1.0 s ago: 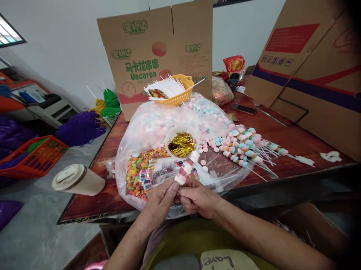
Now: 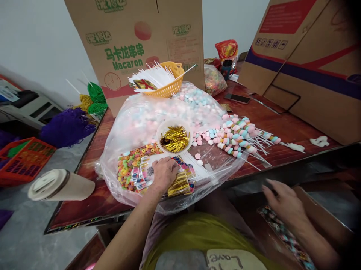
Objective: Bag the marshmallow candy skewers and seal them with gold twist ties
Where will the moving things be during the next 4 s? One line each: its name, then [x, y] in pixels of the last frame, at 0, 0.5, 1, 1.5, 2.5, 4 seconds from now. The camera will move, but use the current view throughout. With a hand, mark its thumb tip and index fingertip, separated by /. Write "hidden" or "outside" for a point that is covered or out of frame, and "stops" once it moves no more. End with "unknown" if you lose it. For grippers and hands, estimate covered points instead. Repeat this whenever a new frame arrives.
pastel marshmallow skewer: hidden hidden hidden hidden [210, 177] [201, 193]
clear printed candy bag: [176, 165] [181, 169] [182, 173] [165, 169] [185, 178] [195, 196]
left hand: [177, 166]/[175, 168] [182, 174]/[182, 169] [185, 180]/[181, 183] [162, 177]/[167, 177] [177, 182]/[180, 185] [211, 224]/[201, 207]
right hand: [254, 183]/[253, 178] [189, 167]/[188, 173] [188, 172]/[193, 179] [208, 141]/[209, 147] [249, 179]/[237, 177] [220, 188]/[220, 191]

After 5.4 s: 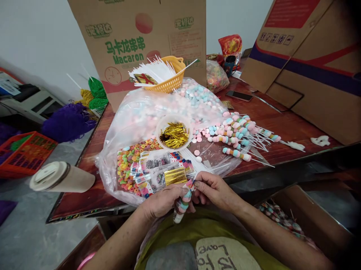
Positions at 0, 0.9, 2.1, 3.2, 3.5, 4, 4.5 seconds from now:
pastel marshmallow skewer: [183, 203] [172, 211] [167, 194] [171, 164] [171, 156] [203, 169] hidden
clear printed candy bag: [182, 205] [171, 212] [167, 195] [170, 163] [171, 155] [203, 167] hidden
gold twist tie: hidden hidden [168, 166] [175, 171] [171, 179] hidden hidden
left hand: [189, 189]/[189, 201] [194, 203]/[192, 208] [172, 175]/[175, 177] [150, 167]/[166, 168] [152, 180]/[169, 192] [205, 194]/[200, 194] [177, 152]/[179, 155]
right hand: [193, 182]/[195, 190] [196, 195]/[193, 196] [174, 173]/[164, 165] [177, 177]/[179, 182] [174, 178]/[178, 187] [196, 180]/[196, 177] [283, 195]/[282, 191]

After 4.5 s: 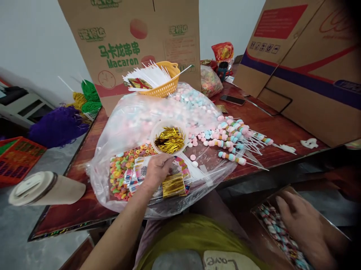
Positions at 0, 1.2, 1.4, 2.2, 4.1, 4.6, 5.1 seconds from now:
pastel marshmallow skewer: [232, 157] [232, 157] [232, 157] [231, 156] hidden [198, 191] [196, 194]
clear printed candy bag: [171, 163] [170, 170] [177, 174] [182, 178] [186, 188] [191, 193] [189, 193]
left hand: [173, 159]/[176, 161] [166, 167]/[169, 169] [179, 181]/[179, 181] [179, 181]/[180, 188] [182, 185]/[182, 187] [202, 211]/[195, 196] [208, 215]/[204, 189]
right hand: [279, 200]/[278, 196] [179, 169]/[178, 160] [184, 178]/[184, 185] [238, 163]/[237, 170] unknown

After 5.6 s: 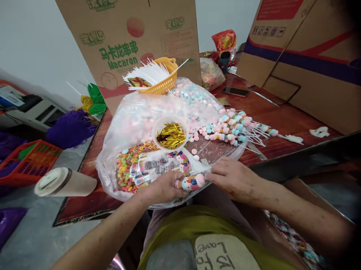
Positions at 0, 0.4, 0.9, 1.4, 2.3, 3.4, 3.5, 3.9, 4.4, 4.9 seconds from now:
pastel marshmallow skewer: [190, 183] [184, 184] [176, 173] [180, 186] hidden hidden hidden [159, 191] [158, 189] [158, 193]
clear printed candy bag: [186, 184] [182, 184] [174, 174] [179, 188] [183, 176] [167, 187] [165, 188] [159, 192] [158, 191] [158, 194]
left hand: [191, 197]/[188, 191] [192, 198]/[188, 191] [181, 185]/[184, 163] [194, 195]/[192, 188] [182, 179]/[184, 182] [188, 202]/[185, 207] [183, 196]/[183, 197] [163, 171]/[165, 177] [161, 167]/[161, 173] [161, 170]/[161, 176]
right hand: [213, 177]/[207, 180] [208, 174]/[209, 178] [197, 170]/[207, 178] [191, 171]/[202, 178] [183, 179]/[188, 183] [193, 196]/[195, 200] unknown

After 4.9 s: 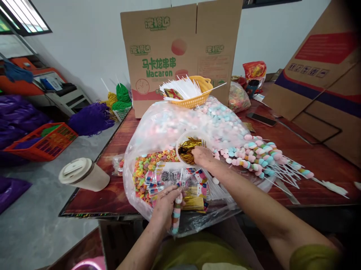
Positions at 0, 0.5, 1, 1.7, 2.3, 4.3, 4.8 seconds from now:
pastel marshmallow skewer: [177, 212] [184, 217] [189, 237] [189, 243] [192, 202] [168, 179] [294, 203]
clear printed candy bag: [177, 214] [184, 219] [188, 239] [189, 245] [191, 205] [167, 178] [295, 201]
gold twist tie: hidden [182, 189] [194, 206] [195, 220] hidden [181, 201] hidden
left hand: [183, 187]/[181, 193] [188, 191]/[187, 200] [196, 209]/[197, 221] [197, 224]/[197, 221] [185, 195]/[184, 187] [183, 191]/[188, 195] [190, 213]/[187, 220]
right hand: [192, 154]/[194, 155] [194, 198]/[182, 193] [198, 207]/[194, 185] [198, 224]/[194, 230] [201, 197]/[199, 204] [183, 201]/[193, 218] [272, 206]/[274, 207]

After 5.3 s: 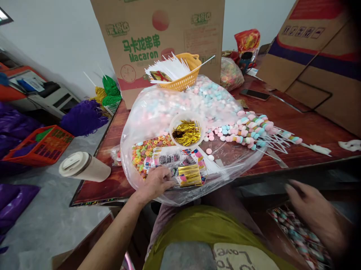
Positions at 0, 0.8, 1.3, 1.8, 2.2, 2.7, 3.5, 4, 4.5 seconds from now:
clear printed candy bag: [176, 175] [199, 171] [198, 161] [193, 164] [196, 169] [193, 163] [190, 165] [192, 169] [196, 182]
pastel marshmallow skewer: hidden hidden hidden [241, 137] [241, 137] [241, 137] [225, 141] [220, 152] hidden
left hand: [176, 182]/[170, 184] [200, 177]/[194, 185] [197, 164]/[196, 175] [185, 170]/[190, 169] [188, 173]/[188, 180] [183, 170]/[189, 170] [180, 172]/[185, 170] [181, 175]/[188, 173] [191, 181]/[192, 182]
right hand: [282, 183]/[284, 185] [204, 171]/[205, 174] [234, 143]/[234, 153] [254, 142]/[253, 142] [221, 152]/[219, 159] [263, 143]/[262, 146] [246, 149]/[240, 148] [258, 162]/[246, 155] unknown

